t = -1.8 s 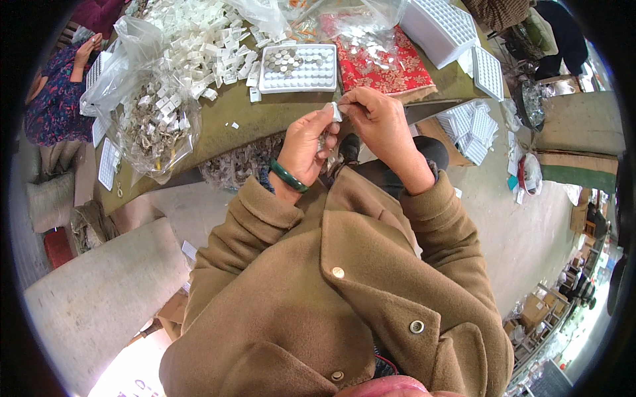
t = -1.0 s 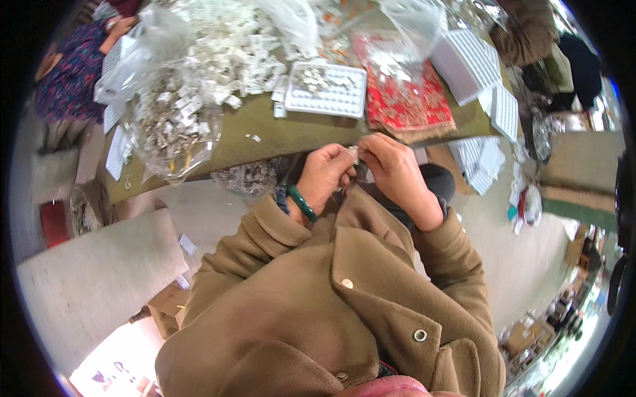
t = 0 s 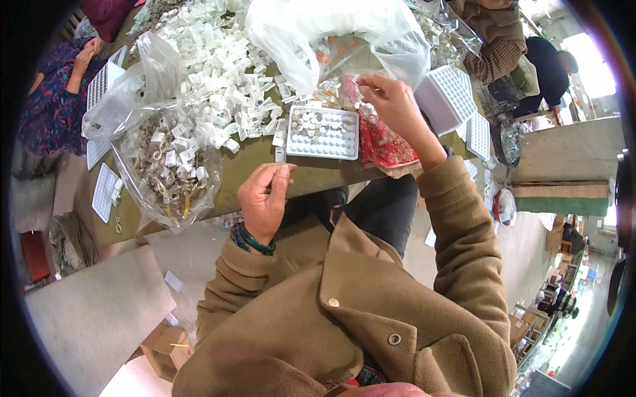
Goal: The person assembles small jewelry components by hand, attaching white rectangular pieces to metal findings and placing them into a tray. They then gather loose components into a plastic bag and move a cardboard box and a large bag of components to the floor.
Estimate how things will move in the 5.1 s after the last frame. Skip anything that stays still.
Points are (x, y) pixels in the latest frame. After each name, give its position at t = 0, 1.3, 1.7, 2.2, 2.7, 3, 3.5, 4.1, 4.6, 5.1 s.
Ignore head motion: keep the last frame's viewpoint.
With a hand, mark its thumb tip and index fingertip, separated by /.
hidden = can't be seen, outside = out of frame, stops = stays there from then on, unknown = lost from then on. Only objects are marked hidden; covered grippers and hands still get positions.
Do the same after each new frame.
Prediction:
large white plastic carrier bag: (338, 35) (340, 20) (348, 20) (354, 38) (349, 33) (351, 19) (370, 26) (380, 22) (386, 27) (430, 73)
left hand: (282, 167)/(290, 164) (285, 22)/(270, 35) (281, 18)/(259, 15) (288, 37)/(259, 3) (257, 5)/outside outside (308, 27)/(282, 17) outside outside outside
right hand: (361, 89)/(359, 78) (411, 23)/(406, 20) (435, 0)/outside (419, 9)/outside (419, 33)/(421, 16) (429, 24)/(425, 15) outside (479, 12)/(478, 7) (485, 16)/(482, 12) (538, 77)/(534, 60)

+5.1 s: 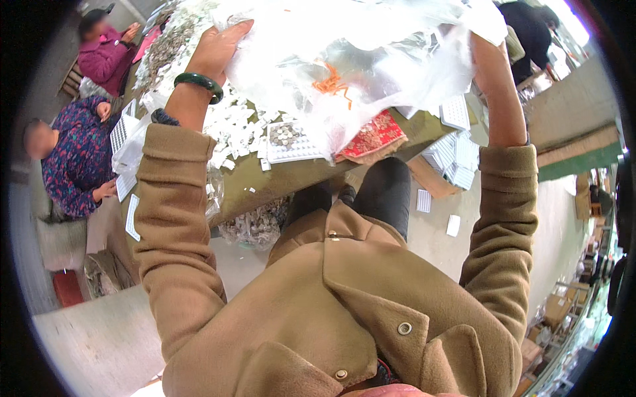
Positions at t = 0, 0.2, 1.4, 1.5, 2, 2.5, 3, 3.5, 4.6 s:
large white plastic carrier bag: (353, 65) (391, 87) (462, 245) (459, 259) (434, 239) (465, 160) (477, 156) (489, 185) (355, 192)
left hand: (249, 22)/(253, 25) (303, 32)/(309, 28) (451, 214)/(461, 207) (451, 228)/(458, 222) (450, 210)/(460, 204) (424, 199)/(435, 181) (409, 210)/(413, 201) (420, 214)/(426, 208) (304, 202)/(300, 202)
right hand: (468, 24)/(461, 10) (503, 68)/(500, 55) (529, 262)/(519, 248) (506, 243)/(497, 233) (467, 220)/(464, 220) (508, 154)/(507, 150) (505, 169)/(503, 167) (516, 204)/(514, 203) (347, 216)/(345, 196)

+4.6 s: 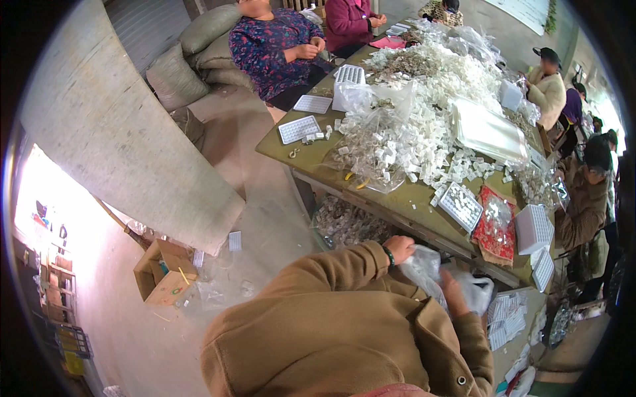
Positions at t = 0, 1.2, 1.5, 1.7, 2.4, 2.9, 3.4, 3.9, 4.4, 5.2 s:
stack of flat clear plastic sleeves: (489, 131) (489, 131) (489, 131) (489, 131) (489, 131) (485, 141) (489, 135) (494, 134) (534, 133) (496, 137)
heap of white rectangular pieces: (429, 114) (429, 114) (429, 114) (429, 114) (429, 114) (429, 114) (429, 114) (429, 114) (429, 114) (456, 140)
left hand: (415, 251)/(410, 249) (409, 259)/(410, 254) (411, 245)/(412, 246) (414, 225)/(418, 227) (474, 121)/(458, 113) (460, 99)/(440, 91) (471, 95)/(470, 102) (494, 122)/(493, 123) (483, 125)/(478, 118) (470, 107)/(454, 103)
right hand: (434, 285)/(443, 271) (443, 272)/(442, 271) (443, 264)/(443, 263) (451, 244)/(450, 243) (488, 154)/(482, 159) (485, 148)/(478, 151) (493, 139)/(485, 141) (505, 143)/(495, 138) (541, 133)/(538, 131) (500, 140)/(500, 134)

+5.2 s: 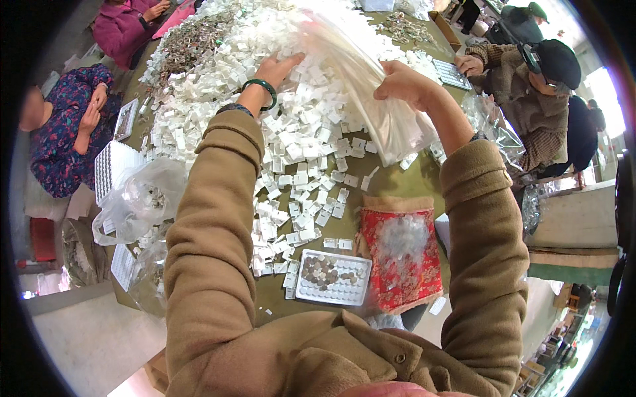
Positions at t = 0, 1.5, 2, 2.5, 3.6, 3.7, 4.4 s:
large white plastic carrier bag: (386, 322) (386, 322) (386, 322) (386, 322) (386, 322) (386, 322) (346, 318)
stack of flat clear plastic sleeves: (368, 87) (350, 106) (419, 98) (364, 67) (331, 85) stops
heap of white rectangular pieces: (303, 114) (293, 160) (290, 168) (295, 177) (290, 177) (288, 179) (263, 200)
left hand: (301, 54)/(279, 54) (295, 112)/(295, 95) (310, 109)/(292, 94) (313, 144)/(306, 123) (271, 175)/(272, 147) (268, 169)/(269, 141) (308, 328)/(303, 302)
right hand: (377, 97)/(375, 76) (386, 125)/(363, 91) (436, 101)/(439, 64) (386, 62)/(382, 36) (346, 151)/(348, 106) (351, 157)/(356, 110) (356, 330)/(351, 324)

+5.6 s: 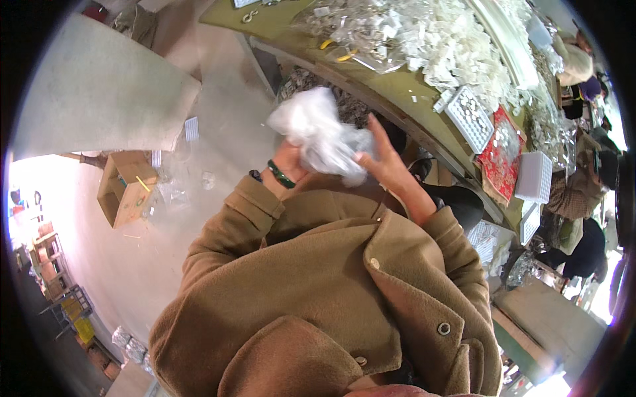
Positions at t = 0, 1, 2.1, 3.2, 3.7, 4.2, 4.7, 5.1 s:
large white plastic carrier bag: (320, 134) (352, 146) (315, 109) (302, 129) (289, 120) (289, 126) (288, 138) (256, 148)
small translucent bag of metal parts: outside outside outside outside outside outside outside (308, 95)
left hand: (309, 127)/(327, 120) (350, 147)/(355, 148) (276, 125)/(249, 95) (240, 92)/(245, 117) (232, 107)/(237, 121) (238, 110)/(243, 120) (226, 106)/(239, 117) (215, 88)/(242, 92)
right hand: (356, 155)/(370, 117) (360, 150)/(375, 132) (372, 73)/(366, 84) outside outside outside unknown

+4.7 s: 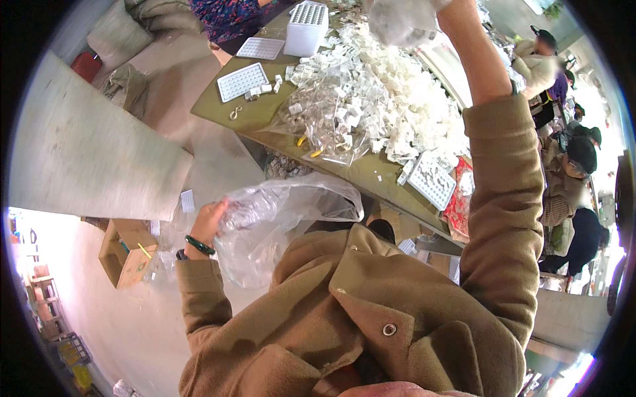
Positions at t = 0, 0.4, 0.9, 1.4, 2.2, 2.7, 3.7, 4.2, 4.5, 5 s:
large white plastic carrier bag: (278, 223) (253, 236) (284, 226) (310, 224) hidden hidden hidden hidden hidden hidden
small translucent bag of metal parts: (402, 20) (290, 203) (295, 219) hidden hidden hidden hidden hidden hidden hidden
metal keychain clasp: (236, 113) (236, 113) (236, 113) (236, 113) (236, 113) (236, 113) (200, 88) (210, 87) (234, 79) (252, 82)
left hand: (224, 198)/(235, 205) (215, 189)/(237, 189) (317, 291)/(327, 263) (288, 223)/(295, 206) unknown
right hand: outside (268, 179)/(263, 171) (291, 205)/(286, 202) (291, 217)/(287, 213) (257, 143)/(263, 143) (260, 98)/(256, 96) (214, 82)/(212, 88) (223, 79)/(223, 85) (235, 84)/(237, 89) (249, 90)/(250, 93)

